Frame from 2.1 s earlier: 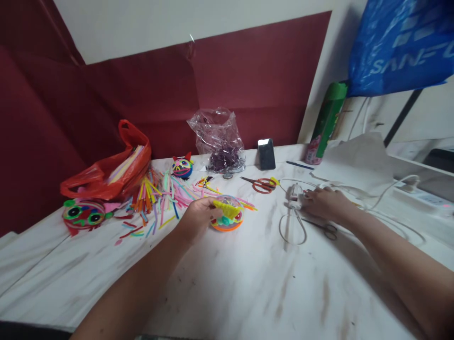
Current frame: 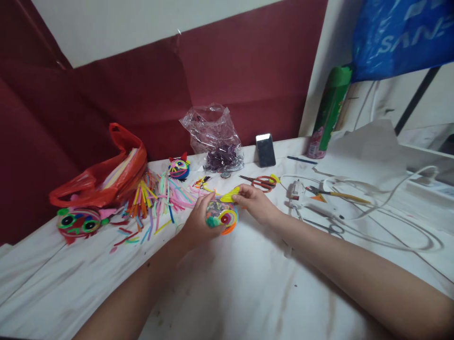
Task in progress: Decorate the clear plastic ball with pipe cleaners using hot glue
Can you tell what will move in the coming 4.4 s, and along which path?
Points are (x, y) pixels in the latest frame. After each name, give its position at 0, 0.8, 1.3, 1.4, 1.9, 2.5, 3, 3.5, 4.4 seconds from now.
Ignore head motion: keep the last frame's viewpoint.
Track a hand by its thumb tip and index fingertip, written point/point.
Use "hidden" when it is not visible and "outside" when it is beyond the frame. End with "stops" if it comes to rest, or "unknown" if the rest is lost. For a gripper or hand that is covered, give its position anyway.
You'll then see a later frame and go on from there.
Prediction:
left hand: (225, 224)/(215, 193) (228, 227)/(218, 195) (228, 228)/(218, 195) (228, 228)/(218, 195) (228, 229)/(226, 203) (230, 228)/(224, 201) (230, 228)/(225, 204) (229, 229)/(224, 204) (229, 230)/(218, 195)

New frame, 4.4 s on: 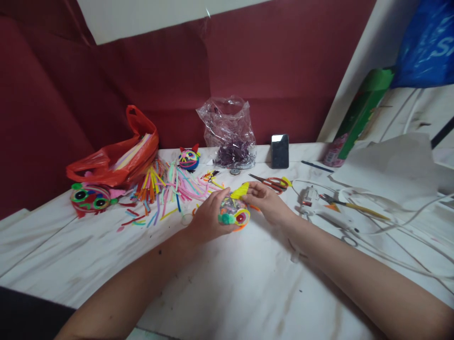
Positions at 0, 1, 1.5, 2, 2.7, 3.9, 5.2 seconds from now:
yellow pipe cleaner triangle: (240, 191) (241, 194) (242, 194) (241, 194) (241, 191) (232, 187) (281, 220)
decorated clear plastic ball: (233, 213) (233, 213) (234, 213) (234, 213) (232, 211) (226, 207) (262, 244)
left hand: (236, 226)/(229, 190) (238, 227)/(230, 190) (237, 227)/(230, 189) (238, 227)/(231, 191) (235, 224)/(226, 188) (221, 208)/(215, 182) (205, 188)/(204, 187)
right hand: (243, 195)/(244, 190) (240, 197)/(245, 201) (240, 198)/(246, 202) (241, 198)/(247, 202) (251, 182)/(248, 189) (258, 185)/(259, 183) (285, 260)/(261, 218)

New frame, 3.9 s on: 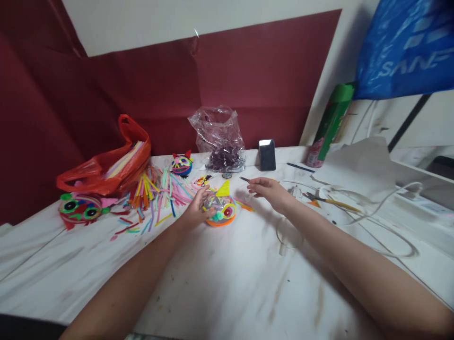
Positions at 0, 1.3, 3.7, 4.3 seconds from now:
yellow pipe cleaner triangle: (224, 190) (269, 218) (260, 207) (260, 207)
yellow pipe cleaner triangle: (273, 183) (273, 183) (276, 179) (277, 145)
decorated clear plastic ball: (220, 210) (252, 241) (244, 224) (244, 224)
left hand: (215, 211)/(209, 186) (199, 192)/(198, 192) (218, 227)/(220, 214) (214, 218)/(214, 211)
right hand: (248, 188)/(249, 185) (274, 253)/(252, 217) (273, 182)/(273, 179) (275, 147)/(274, 148)

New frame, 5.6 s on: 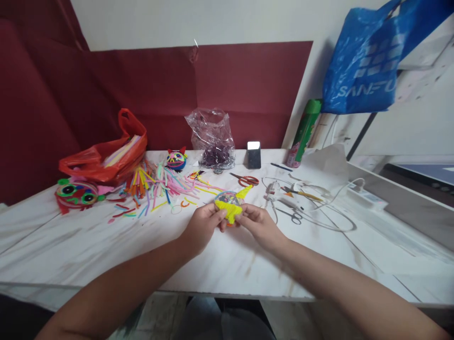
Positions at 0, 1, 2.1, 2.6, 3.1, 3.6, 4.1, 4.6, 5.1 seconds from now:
white hot glue gun: (272, 189) (272, 189) (272, 189) (272, 189) (272, 189) (275, 192) (264, 200) (246, 212) (245, 213)
yellow pipe cleaner triangle: (230, 211) (228, 224) (229, 217) (227, 218) (212, 203) (203, 195) stops
left hand: (228, 210)/(225, 218) (231, 229)/(227, 231) (225, 219)/(222, 225) (226, 222)/(220, 227) (215, 205)/(204, 211) (206, 198)/(196, 204) stops
right hand: (235, 217)/(236, 220) (235, 223)/(236, 234) (233, 223)/(237, 229) (239, 215)/(240, 224) (294, 170)/(289, 174) (282, 199)/(282, 198) unknown

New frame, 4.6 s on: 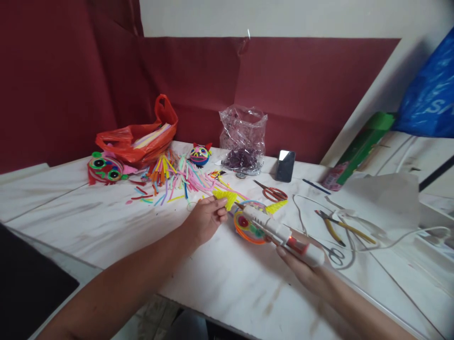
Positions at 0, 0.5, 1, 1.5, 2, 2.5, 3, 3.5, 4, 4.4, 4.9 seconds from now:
white hot glue gun: (274, 230) (274, 230) (273, 232) (282, 230) (280, 230) (277, 231) (271, 241) (272, 239) (271, 239) (275, 238) (283, 232)
right hand: (276, 244)/(272, 246) (277, 245)/(279, 253) (276, 246)/(279, 254) (279, 241)/(282, 252) (279, 243)/(282, 252) (276, 245)/(278, 254) (274, 249)/(271, 254) (275, 248)/(271, 252) (275, 248)/(271, 251) (276, 247)/(270, 249) (279, 242)/(275, 244)

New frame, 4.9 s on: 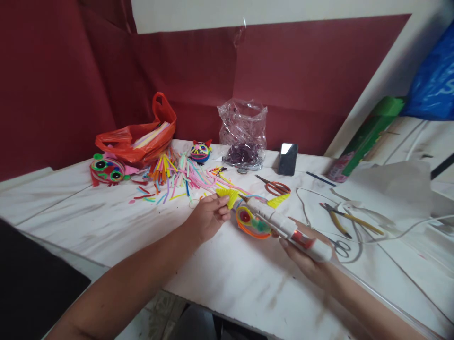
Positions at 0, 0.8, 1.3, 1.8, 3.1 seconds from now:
white hot glue gun: (284, 226) (286, 225) (276, 231) (273, 234) (284, 225)
right hand: (281, 236)/(277, 239) (282, 236)/(279, 240) (277, 241)/(275, 246) (275, 243)/(272, 246) (282, 236)/(281, 241)

